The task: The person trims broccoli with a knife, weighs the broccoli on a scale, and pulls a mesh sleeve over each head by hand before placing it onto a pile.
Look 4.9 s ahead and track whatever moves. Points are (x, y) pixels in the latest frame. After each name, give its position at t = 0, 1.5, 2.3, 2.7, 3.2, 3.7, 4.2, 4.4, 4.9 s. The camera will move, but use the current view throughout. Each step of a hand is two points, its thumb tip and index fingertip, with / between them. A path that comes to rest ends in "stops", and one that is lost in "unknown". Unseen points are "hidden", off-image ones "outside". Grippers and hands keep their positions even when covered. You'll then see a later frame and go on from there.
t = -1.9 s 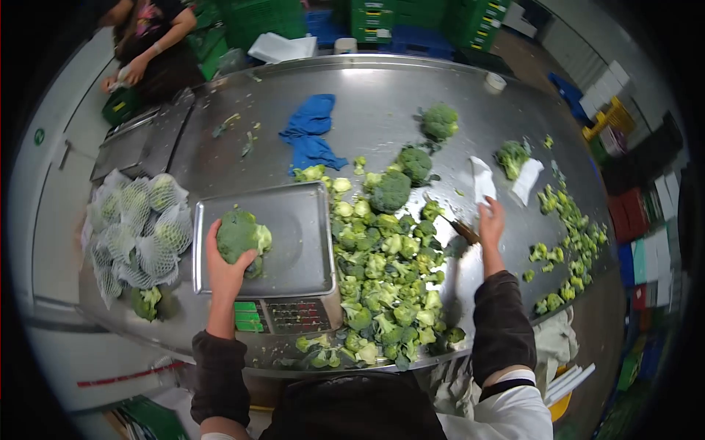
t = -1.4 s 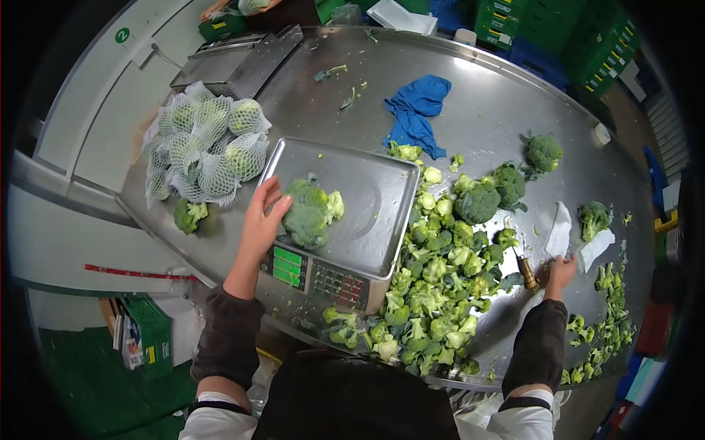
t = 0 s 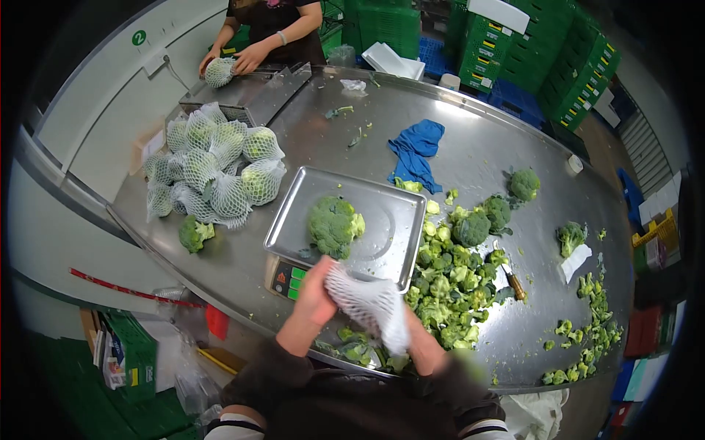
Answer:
broccoli head with pale cut stem: (334, 225) (345, 311) (292, 140) (319, 140) stops
white foam mesh sleeve: (369, 306) (345, 308) (294, 137) (321, 141) stops
leafy dark broccoli head: (571, 238) (571, 238) (571, 238) (571, 238) (571, 238) (570, 237) (530, 270) stops
left hand: (326, 260)/(338, 266) (322, 271)/(351, 274) (268, 141)/(281, 135) (273, 118)/(279, 124) (277, 172)/(273, 167) (367, 202)/(363, 192) (404, 225)/(400, 214) (394, 223)/(390, 211) (416, 231)/(413, 217)
right hand: (378, 293)/(368, 289) (400, 276)/(372, 270) (436, 296)/(422, 293) (477, 310)/(470, 306) (562, 263)/(564, 265) (562, 247)/(567, 255) (533, 295)/(542, 283) (553, 245)/(567, 227) (523, 201)/(533, 178)

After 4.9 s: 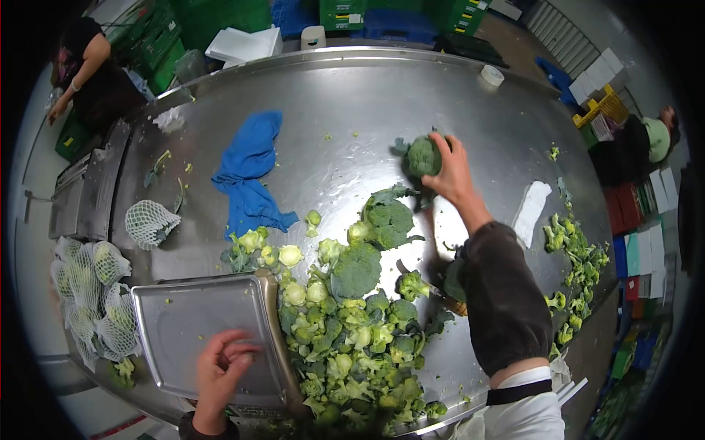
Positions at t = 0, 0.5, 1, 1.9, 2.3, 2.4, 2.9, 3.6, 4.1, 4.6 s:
white foam mesh sleeve: (531, 213) (531, 213) (529, 214) outside outside (317, 439) outside (178, 405) outside outside
large round broccoli head: (424, 158) (286, 332) (191, 362) (190, 346) (190, 346) (190, 346) (190, 346) (190, 346) outside outside
left hand: (249, 359)/(242, 332) (298, 371)/(253, 289) (191, 388)/(160, 344) outside/(337, 427) outside/(326, 428) (284, 433)/(312, 425) (296, 435)/(293, 431) (178, 389)/(182, 380) (158, 433)/(185, 430) (173, 408)/(184, 399)
right hand: (429, 179)/(435, 137) (344, 385)/(325, 346) (522, 234)/(534, 226) outside (332, 430)/(330, 416) (362, 401)/(352, 391) (341, 393)/(337, 375) (184, 386)/(176, 366) outside (239, 425)/(226, 425)

